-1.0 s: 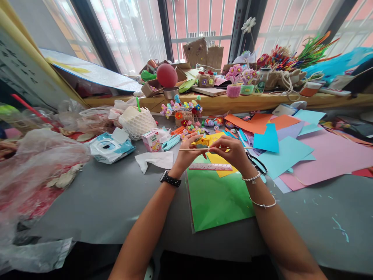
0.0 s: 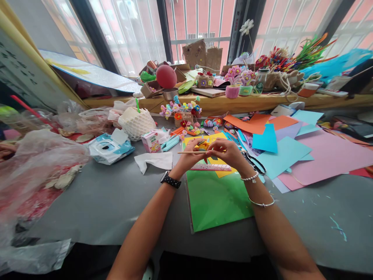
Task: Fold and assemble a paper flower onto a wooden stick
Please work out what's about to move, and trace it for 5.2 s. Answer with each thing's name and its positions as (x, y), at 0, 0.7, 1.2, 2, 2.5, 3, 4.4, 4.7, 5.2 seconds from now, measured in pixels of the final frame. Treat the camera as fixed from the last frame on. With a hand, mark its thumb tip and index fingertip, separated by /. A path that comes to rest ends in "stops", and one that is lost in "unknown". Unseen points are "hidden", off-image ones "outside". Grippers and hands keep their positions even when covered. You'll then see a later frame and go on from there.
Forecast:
left hand: (211, 154)/(207, 141) (206, 145)/(209, 144) (207, 146)/(207, 146) (208, 148)/(206, 139) (212, 153)/(208, 135) (211, 153)/(207, 136) (213, 152)/(203, 133) (209, 147)/(204, 133) (210, 149)/(207, 135)
right hand: (206, 152)/(208, 153) (210, 148)/(212, 150) (207, 148)/(208, 152) (205, 150)/(212, 149) (209, 151)/(222, 155) (209, 149)/(224, 151) (207, 148)/(220, 148) (206, 148)/(220, 148) (206, 152)/(217, 152)

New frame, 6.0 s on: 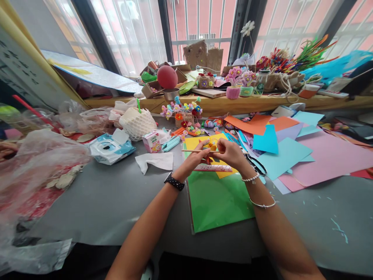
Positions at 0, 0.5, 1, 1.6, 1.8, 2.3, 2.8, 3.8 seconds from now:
left hand: (211, 149)/(211, 141) (204, 139)/(207, 138) (207, 143)/(209, 148) (206, 142)/(209, 148) (207, 142)/(211, 149) (207, 143)/(213, 148) (207, 147)/(209, 141) (213, 156)/(210, 136)
right hand: (208, 153)/(221, 151) (209, 149)/(216, 147) (209, 154)/(209, 153) (208, 152)/(208, 155) (208, 153)/(207, 154) (209, 152)/(209, 152) (208, 149)/(211, 152) (209, 150)/(223, 151)

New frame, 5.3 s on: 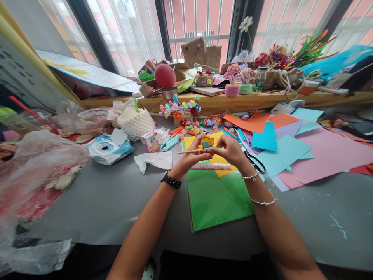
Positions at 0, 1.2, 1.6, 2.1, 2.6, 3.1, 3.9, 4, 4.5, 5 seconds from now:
multicolored paper flower: (206, 143) (199, 144) (198, 141) (202, 146) (205, 149) (205, 152) (208, 157) (208, 158) stops
thin wooden stick: (199, 151) (202, 141) (201, 145) (203, 138) (203, 138) (207, 128) (216, 134) (217, 136) (223, 137) (217, 138)
left hand: (212, 156)/(207, 133) (203, 144)/(198, 135) (203, 141)/(199, 135) (208, 149)/(203, 142) (208, 148)/(208, 147) (206, 145)/(202, 145) (208, 149)/(204, 148) stops
right hand: (206, 149)/(221, 148) (208, 150)/(208, 145) (211, 145)/(211, 145) (214, 141)/(214, 148) (213, 141)/(214, 150) (208, 146)/(209, 142) (209, 149)/(213, 147) stops

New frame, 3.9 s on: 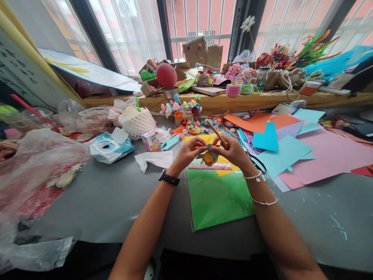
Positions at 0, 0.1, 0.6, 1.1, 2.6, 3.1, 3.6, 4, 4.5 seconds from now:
multicolored paper flower: (209, 156) (209, 158) (208, 162) (208, 160) (207, 150) (207, 149) (208, 148) (207, 146) (205, 147)
thin wooden stick: (217, 134) (218, 135) (224, 136) (218, 138) (206, 160) (204, 153) (204, 157) (223, 133) (218, 134)
left hand: (209, 149)/(205, 147) (209, 149)/(205, 147) (210, 151)/(206, 149) (209, 151)/(204, 149) (206, 144)/(205, 144) (211, 154)/(209, 146) (214, 158)/(210, 142) (212, 152)/(209, 139) (211, 153)/(208, 140)
right hand: (210, 149)/(214, 146) (209, 150)/(214, 148) (210, 152)/(213, 150) (210, 150)/(213, 149) (213, 143)/(216, 145) (215, 143)/(212, 143) (217, 144)/(214, 144) (224, 145)/(211, 141) (222, 146)/(209, 143)

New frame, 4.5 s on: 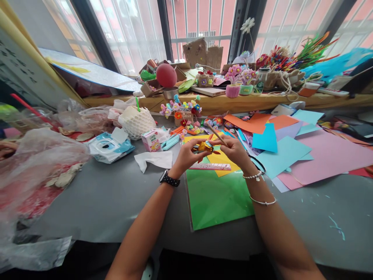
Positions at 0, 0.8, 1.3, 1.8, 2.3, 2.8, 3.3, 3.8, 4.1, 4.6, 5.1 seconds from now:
multicolored paper flower: (204, 147) (209, 147) (201, 143) (194, 138) (199, 144) (201, 144) (203, 145) (205, 146) (204, 145) (205, 147) (206, 144)
thin wooden stick: (217, 135) (227, 128) (208, 142) (206, 138) (198, 134) (194, 149) (196, 148) (196, 150) (199, 147) (199, 143) (200, 142)
left hand: (210, 154)/(207, 141) (207, 149)/(207, 138) (207, 147)/(195, 133) (202, 144)/(195, 130) (206, 150)/(202, 137) (209, 152)/(204, 136) (208, 151)/(204, 133) (206, 152)/(207, 139) (205, 151)/(205, 137) (204, 149)/(206, 141) (198, 141)/(187, 134)
right hand: (221, 147)/(208, 143) (217, 140)/(215, 140) (214, 140)/(212, 142) (209, 145)/(207, 140) (212, 143)/(209, 140) (208, 150)/(208, 146) (210, 150)/(210, 148) (209, 153)/(211, 152) (209, 150)/(209, 149) (210, 146)/(206, 146) (212, 144)/(209, 145)

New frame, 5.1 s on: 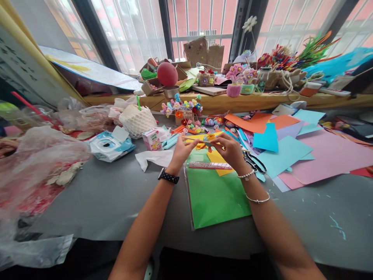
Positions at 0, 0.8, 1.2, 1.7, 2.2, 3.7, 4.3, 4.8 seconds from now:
multicolored paper flower: (207, 143) (205, 145) (206, 145) (207, 144) (208, 142) (211, 140) (205, 143) (203, 150)
thin wooden stick: (201, 141) (203, 145) hidden hidden hidden (200, 142) (192, 149) (189, 160)
left hand: (199, 140)/(188, 133) (204, 149)/(204, 147) (203, 149)/(202, 150) (204, 149)/(202, 151) (204, 149)/(202, 150) (200, 143)/(202, 138) (191, 129)/(202, 130) (201, 140)/(205, 132)
right hand: (213, 143)/(210, 144) (208, 147)/(207, 148) (204, 149)/(208, 152) (205, 150)/(212, 149) (205, 149)/(216, 155) (207, 145)/(221, 152) (203, 152)/(218, 154) (201, 158)/(217, 158)

